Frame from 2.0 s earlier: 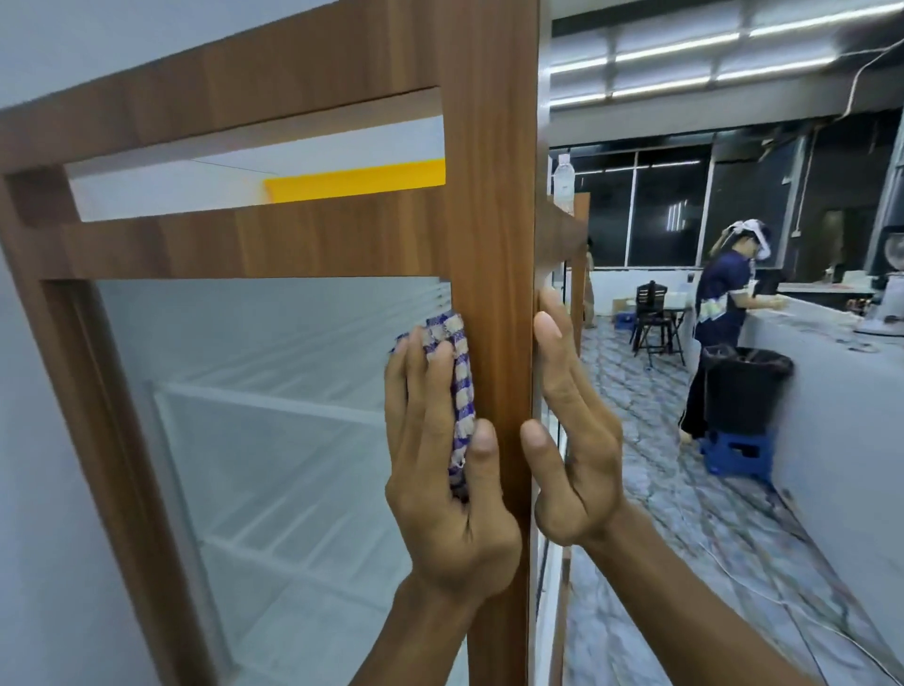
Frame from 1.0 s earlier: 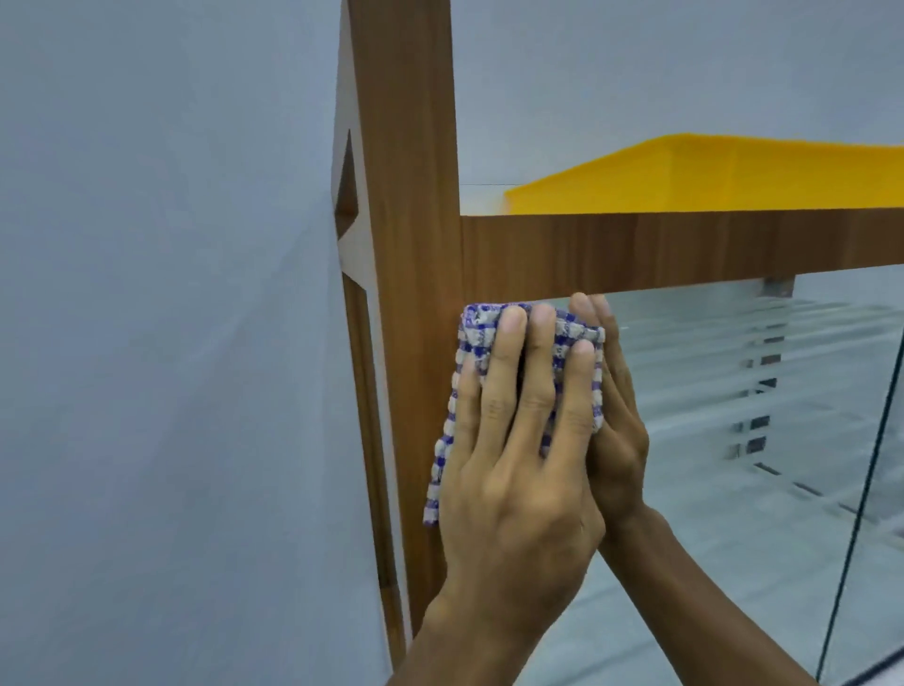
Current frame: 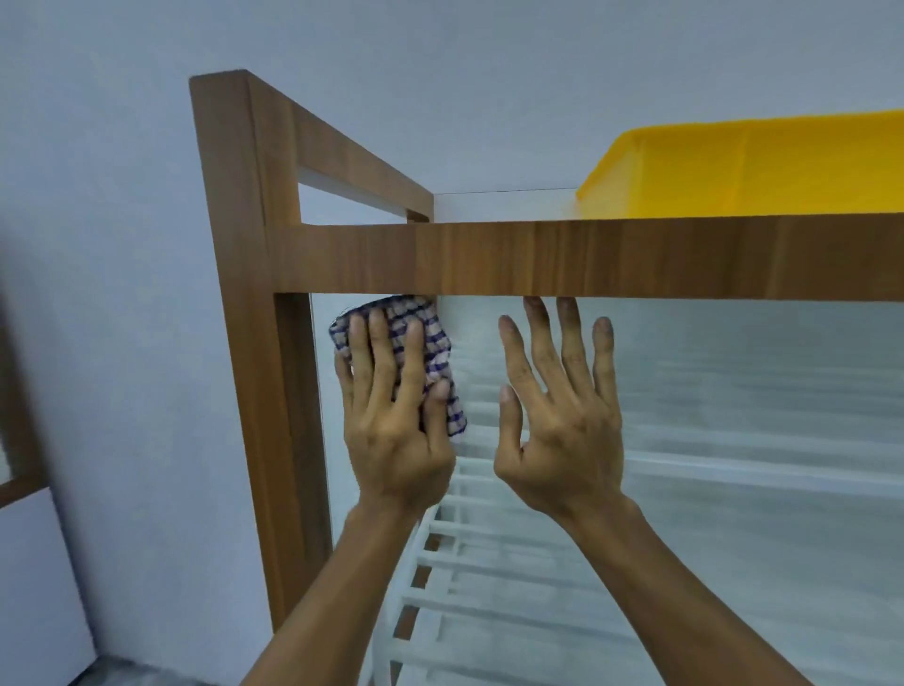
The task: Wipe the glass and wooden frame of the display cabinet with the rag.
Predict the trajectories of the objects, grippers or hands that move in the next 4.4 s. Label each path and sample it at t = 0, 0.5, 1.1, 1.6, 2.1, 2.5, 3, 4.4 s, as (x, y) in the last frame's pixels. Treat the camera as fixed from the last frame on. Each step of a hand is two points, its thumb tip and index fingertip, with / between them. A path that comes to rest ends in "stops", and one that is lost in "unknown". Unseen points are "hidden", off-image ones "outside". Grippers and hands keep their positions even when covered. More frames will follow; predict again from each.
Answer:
blue and white checkered rag: (401, 361) (467, 368) (632, 365) (839, 373) outside (754, 407) (429, 381) (818, 440)
left hand: (434, 371)/(396, 314) (501, 392)/(484, 324) (689, 382)/(663, 304) (885, 401)/(885, 330) outside (801, 438)/(794, 363) (469, 398)/(439, 335) (865, 473)/(866, 396)
right hand: (511, 378)/(518, 310) (535, 388)/(524, 324) (744, 399)/(767, 330) outside outside (845, 440)/(876, 363) (508, 410)/(516, 335) outside

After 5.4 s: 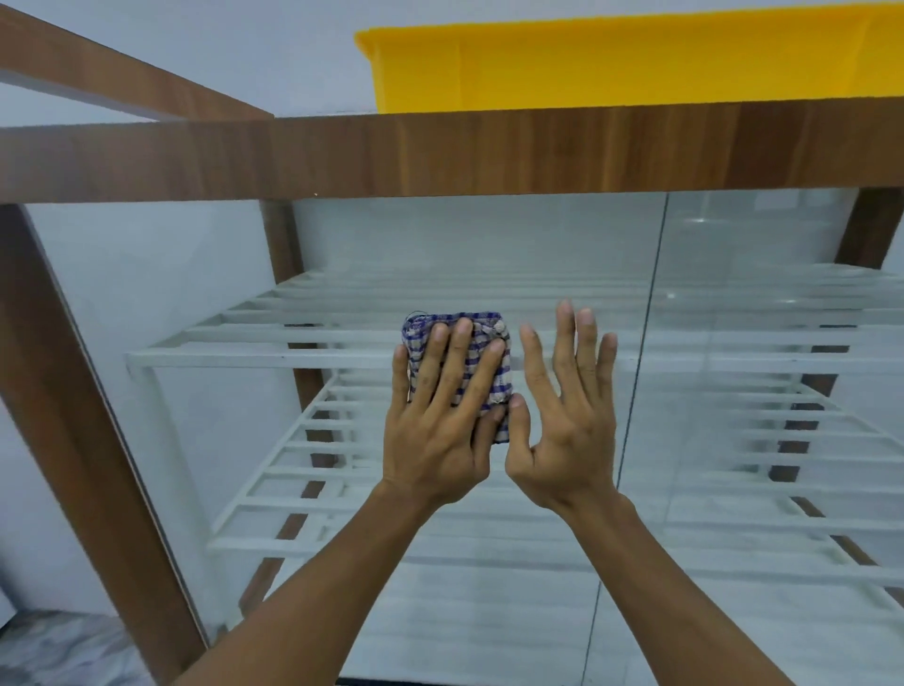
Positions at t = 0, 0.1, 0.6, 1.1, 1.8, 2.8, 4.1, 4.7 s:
blue and white checkered rag: (458, 372) (419, 370) (219, 351) (194, 393) (447, 354) (453, 401) (264, 469) (339, 424)
left hand: (494, 393)/(483, 335) (458, 389)/(442, 332) (272, 376)/(232, 318) (245, 407)/(196, 352) (482, 379)/(468, 315) (482, 431)/(475, 374) (294, 488)/(268, 436) (376, 444)/(339, 392)
right hand: (522, 385)/(541, 317) (482, 383)/(497, 314) (283, 375)/(275, 307) (267, 379)/(266, 322) (524, 390)/(537, 329) (499, 424)/(522, 363) (326, 468)/(319, 413) (415, 470)/(412, 424)

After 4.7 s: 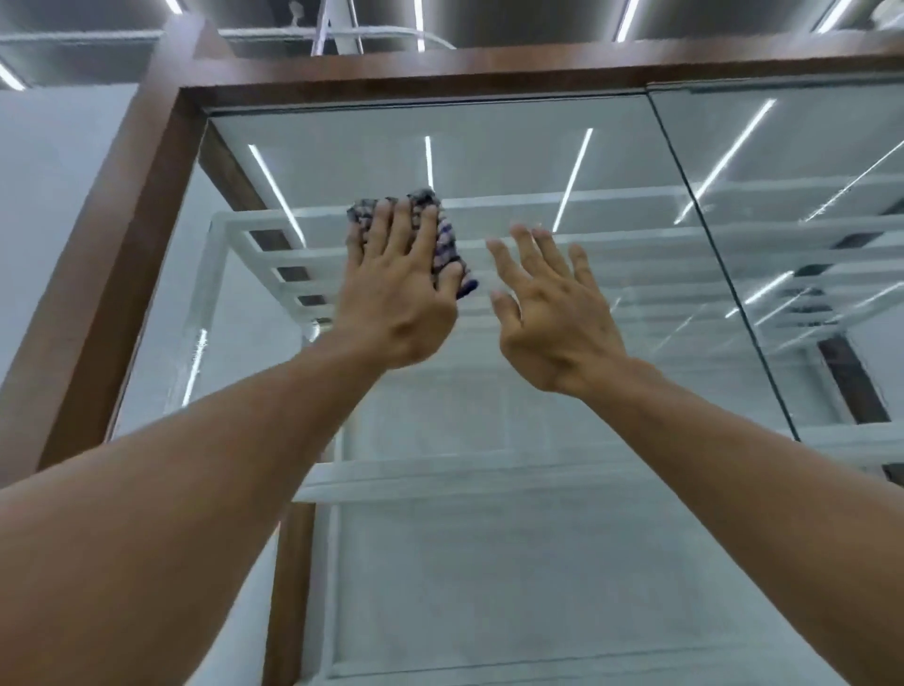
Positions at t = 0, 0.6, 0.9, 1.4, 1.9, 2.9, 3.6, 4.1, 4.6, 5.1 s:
blue and white checkered rag: (412, 246) (611, 242) (654, 222) (540, 256) (208, 290) (525, 342) (684, 304) (467, 346) (180, 372) (343, 392)
left hand: (452, 259)/(422, 199) (640, 260)/(641, 197) (702, 248)/(681, 188) (580, 284)/(568, 220) (242, 309)/(217, 243) (560, 370)/(546, 289) (740, 329)/(708, 260) (500, 373)/(489, 294) (223, 390)/(194, 315) (392, 419)/(361, 334)
right hand: (496, 284)/(490, 230) (709, 239)/(715, 182) (715, 234)/(702, 191) (582, 271)/(587, 221) (317, 299)/(339, 241) (600, 321)/(588, 261) (765, 328)/(748, 262) (509, 343)/(521, 279) (283, 408)/(288, 331) (418, 412)/(420, 337)

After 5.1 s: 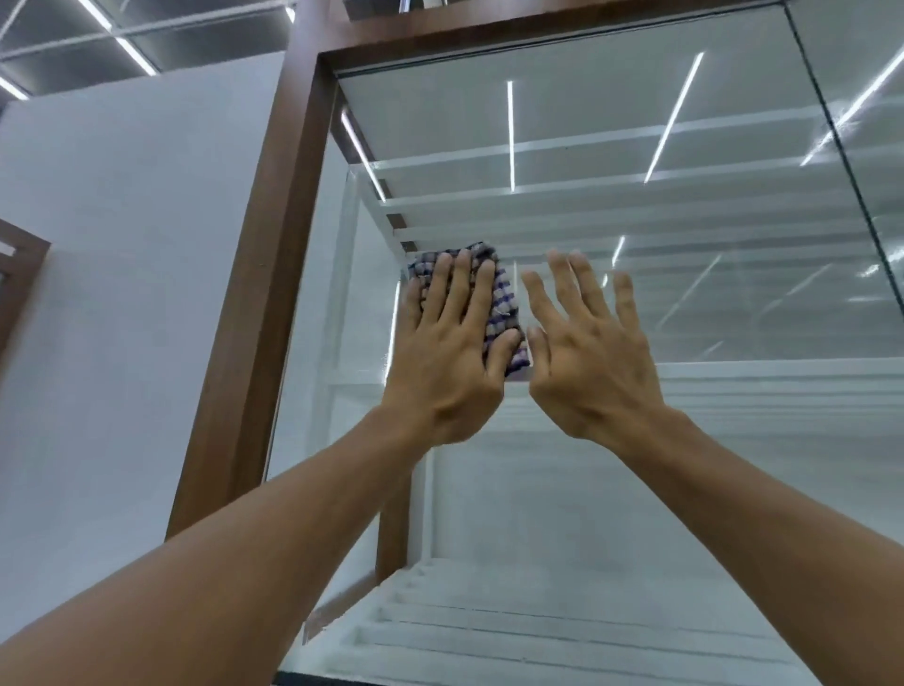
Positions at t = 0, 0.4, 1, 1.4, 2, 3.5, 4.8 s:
blue and white checkered rag: (468, 308) (647, 305) (834, 324) (622, 336) (351, 355) (851, 363) (332, 466)
left hand: (510, 330)/(482, 260) (690, 338)/(668, 260) (899, 359)/(870, 275) (656, 370)/(639, 291) (385, 372)/(352, 305) outside/(884, 315) (375, 490)/(337, 412)
right hand: (533, 324)/(532, 264) (714, 311)/(702, 246) outside (688, 347)/(686, 278) (441, 374)/(451, 307) outside (443, 474)/(440, 401)

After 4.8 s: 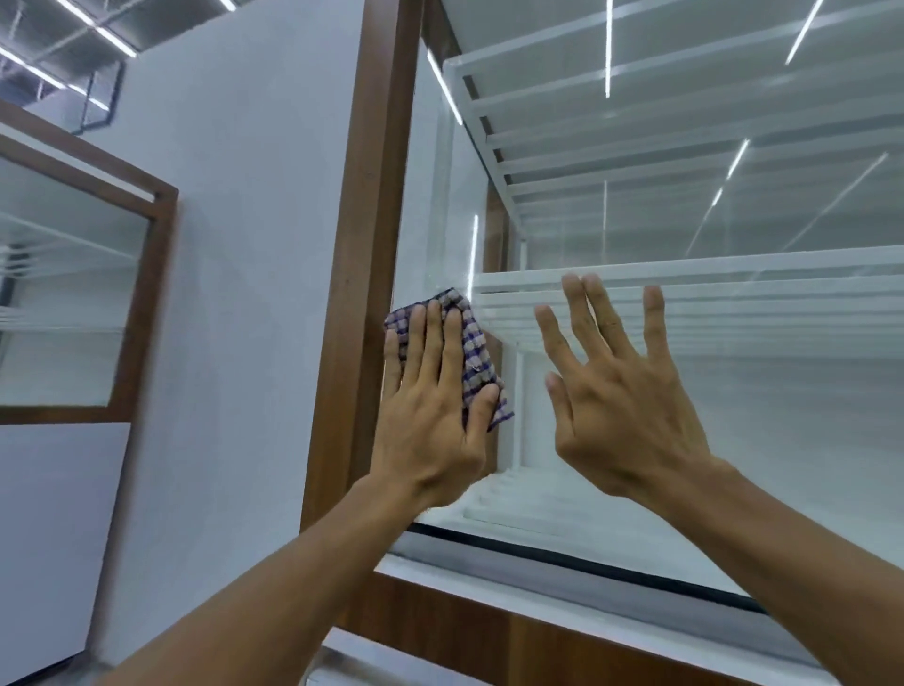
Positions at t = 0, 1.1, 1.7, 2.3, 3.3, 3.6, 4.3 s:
blue and white checkered rag: (446, 359) outside outside (570, 358) (891, 314) outside outside
left hand: (488, 381)/(448, 311) outside outside (612, 393)/(587, 305) outside outside outside
right hand: (553, 369)/(549, 299) outside outside (635, 376)/(650, 302) outside outside outside

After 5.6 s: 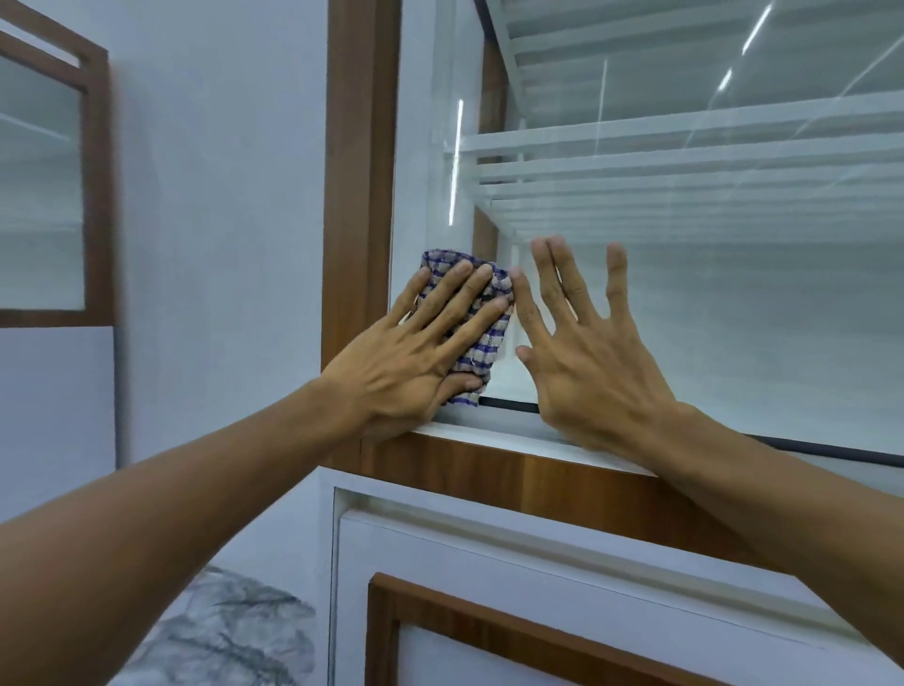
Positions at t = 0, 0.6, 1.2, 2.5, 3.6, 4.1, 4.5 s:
blue and white checkered rag: (463, 322) (450, 218) outside outside outside hidden hidden
left hand: (484, 368)/(498, 285) (491, 247)/(454, 170) outside outside outside unknown
right hand: (522, 336)/(524, 257) (514, 241)/(499, 174) outside outside outside unknown

